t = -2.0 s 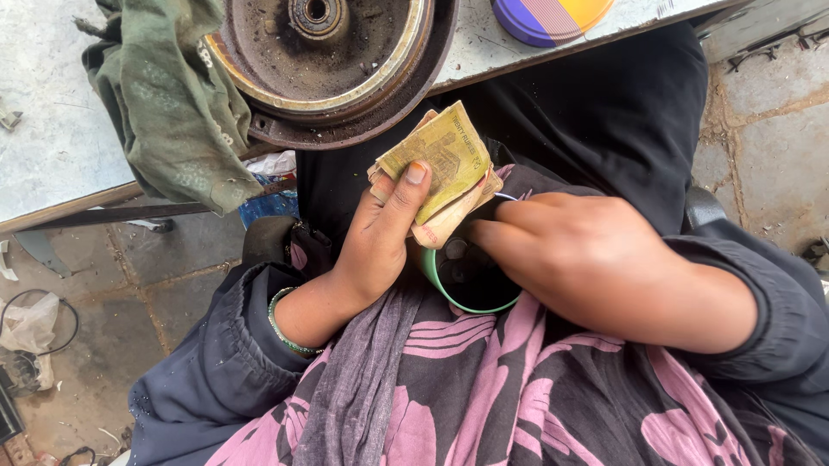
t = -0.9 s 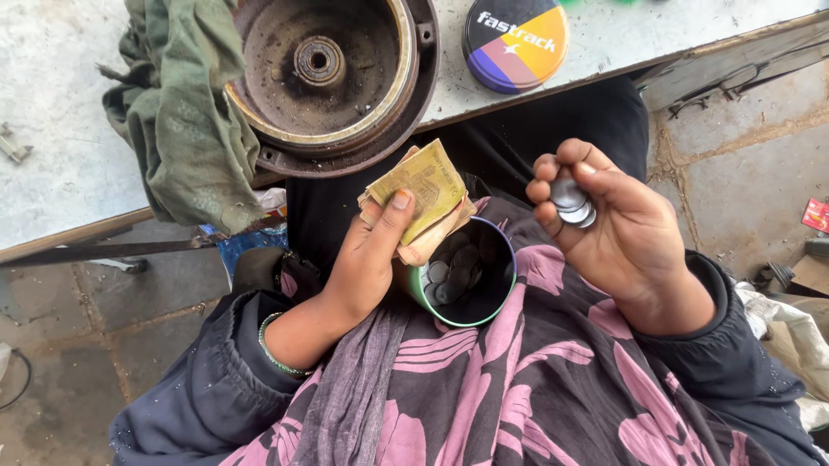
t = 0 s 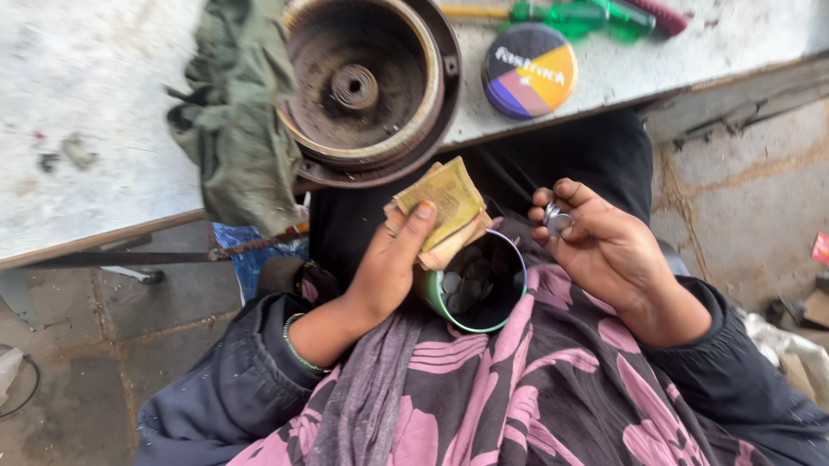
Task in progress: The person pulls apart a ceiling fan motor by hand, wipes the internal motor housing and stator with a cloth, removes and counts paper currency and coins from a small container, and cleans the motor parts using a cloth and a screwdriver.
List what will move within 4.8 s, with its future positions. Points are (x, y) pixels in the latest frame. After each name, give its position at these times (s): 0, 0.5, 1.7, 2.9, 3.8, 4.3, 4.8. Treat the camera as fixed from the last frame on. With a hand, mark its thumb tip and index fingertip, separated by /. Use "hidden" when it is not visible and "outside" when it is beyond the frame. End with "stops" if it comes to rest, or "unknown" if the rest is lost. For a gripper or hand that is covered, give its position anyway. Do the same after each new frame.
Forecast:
folded banknotes: (443, 211) (445, 232) (305, 259) (442, 297) hidden hidden hidden
handful of coins: (557, 220) outside hidden hidden hidden hidden hidden
green Fastrack tin: (475, 281) (475, 281) (475, 281) (442, 267) (431, 267) (426, 265) outside
round Fastrack tin lid: (528, 71) (528, 71) (528, 71) (528, 71) (425, 309) (408, 284) outside
left hand: (426, 205)/(465, 193) (427, 227)/(467, 225) (277, 254)/(322, 237) (451, 367)/(430, 226) (435, 342)/(370, 202) (434, 340)/(361, 201) outside
right hand: (572, 230)/(562, 189) outside outside (498, 247)/(488, 206) (437, 340)/(390, 281) (444, 304)/(412, 218) (531, 136)/(542, 109)

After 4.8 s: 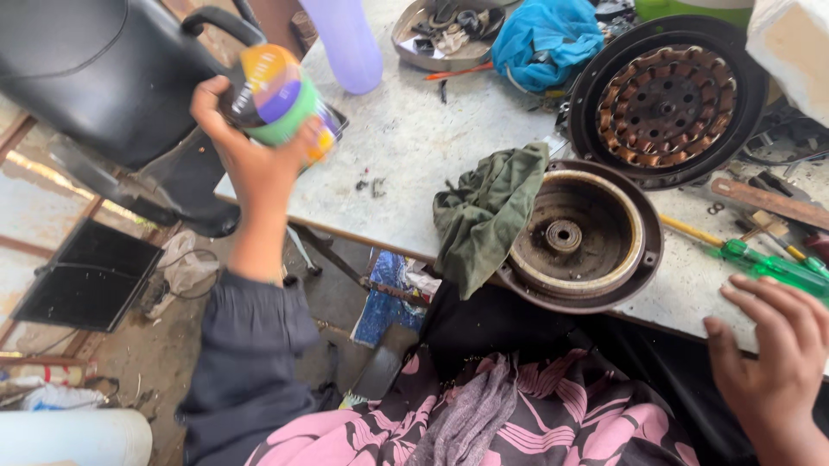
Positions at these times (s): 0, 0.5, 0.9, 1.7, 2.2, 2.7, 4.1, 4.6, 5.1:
green Fastrack tin: (288, 114) (278, 81) (284, 88) stops
round Fastrack tin lid: (260, 85) (261, 59) stops
olive green cloth: (483, 214) (483, 214) (483, 214) (494, 210) (493, 206) (483, 211) (493, 212) (505, 215) (509, 217)
round fan motor cover: (576, 236) (576, 236) (576, 236) (576, 236) (569, 243) (572, 229) (577, 240) (563, 245) (562, 246)
long yellow screwdriver with green handle: (738, 251) (738, 251) (738, 251) (782, 295) (725, 390) (759, 390) outside outside outside
left hand: (320, 126)/(227, 87) (290, 89)/(237, 64) (443, 214)/(405, 125) (512, 245)/(528, 227) (504, 236)/(520, 217) (493, 231)/(499, 231) (518, 184)/(503, 178) (567, 167)/(540, 159) (570, 168)/(553, 160)
right hand: (706, 318)/(727, 302) (736, 315)/(741, 312) (735, 307)/(742, 300) outside outside outside outside unknown

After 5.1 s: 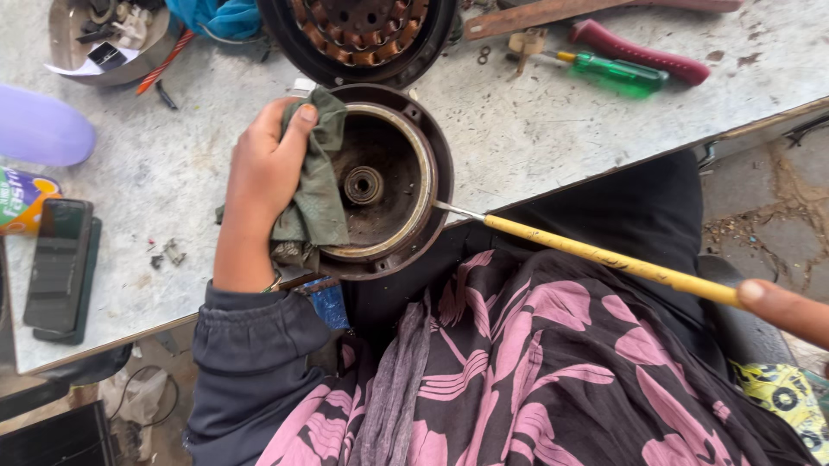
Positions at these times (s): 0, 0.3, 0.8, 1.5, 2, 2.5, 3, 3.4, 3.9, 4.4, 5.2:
olive green cloth: (315, 181) (307, 182) (303, 192) (246, 172) (294, 208) (229, 224) (263, 303) (297, 283) (286, 284) (279, 285) (304, 258)
round fan motor cover: (369, 181) (362, 177) (360, 187) (360, 172) (367, 173) (286, 157) (388, 255) (402, 228) (390, 207) (385, 202) (380, 196)
long yellow screwdriver with green handle: (635, 265) (619, 272) (602, 254) (654, 186) (584, 122) (543, 112) (526, 113) stops
rusty flat metal blade: (544, 13) (544, 13) (544, 13) (544, 13) (544, 13) (544, 13) (544, 13) (544, 13) (544, 13) outside outside
left hand: (310, 108)/(304, 102) (301, 110)/(297, 109) (299, 123)/(302, 118) (198, 125)/(224, 116) (311, 158)/(298, 152) (233, 189)/(176, 177) (373, 304)/(374, 313) (388, 286)/(401, 289) (379, 275)/(393, 268) (380, 269)/(389, 264) (412, 283)/(378, 256)
right hand: (743, 328)/(770, 302) (716, 342)/(669, 287) (715, 307)/(720, 268) (741, 263)/(722, 212) (681, 156)/(668, 129) (634, 125)/(622, 104) (616, 137)/(608, 114) (622, 141)/(617, 111) (657, 116)/(662, 78) (695, 5)/outside (651, 55)/outside

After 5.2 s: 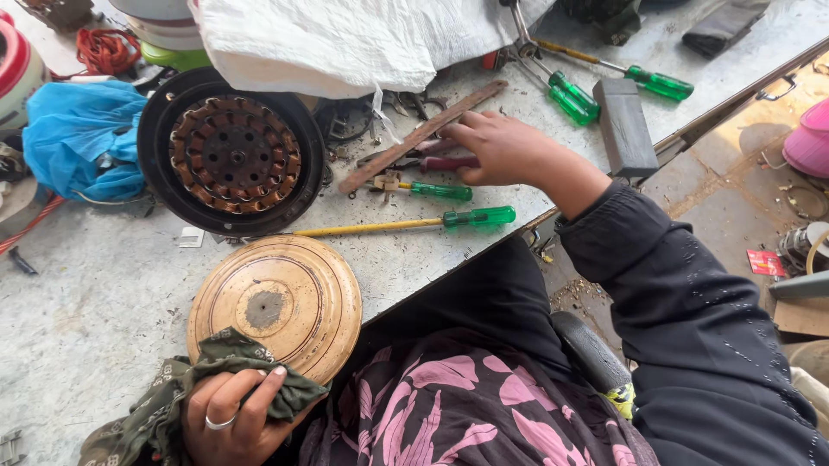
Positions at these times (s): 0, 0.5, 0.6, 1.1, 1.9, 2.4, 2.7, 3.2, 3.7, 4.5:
olive green cloth: (194, 395) (180, 404) (180, 406) (174, 409) (172, 423) (166, 427) (174, 419) (156, 419) (172, 397) (155, 393)
round fan motor cover: (275, 313) (274, 315) (277, 310) (278, 303) (278, 310) (279, 308) (286, 304) (275, 298) (222, 284) (215, 316)
rusty flat metal blade: (424, 135) (441, 102) stops
red-handled pliers: (434, 157) (460, 154) (461, 156) (471, 145) (302, 311) (331, 289) (354, 276) (502, 152) (503, 138) (510, 154)
left hand: (318, 393)/(280, 373) (313, 383)/(280, 372) (315, 382)/(283, 371) (319, 379)/(281, 358) (313, 391)/(274, 383) (314, 389)/(278, 382) (316, 387)/(285, 375) (264, 371)/(247, 351) (206, 345)/(140, 348) (81, 339)/(92, 346)
right hand: (466, 177)/(448, 128) (485, 177)/(486, 140) (483, 186)/(487, 139) (509, 170)/(502, 134) (363, 287)/(323, 286) (393, 264)/(388, 256) (391, 266)/(377, 252) (513, 186)/(540, 148) (521, 169)/(537, 136) (518, 188)/(518, 169)

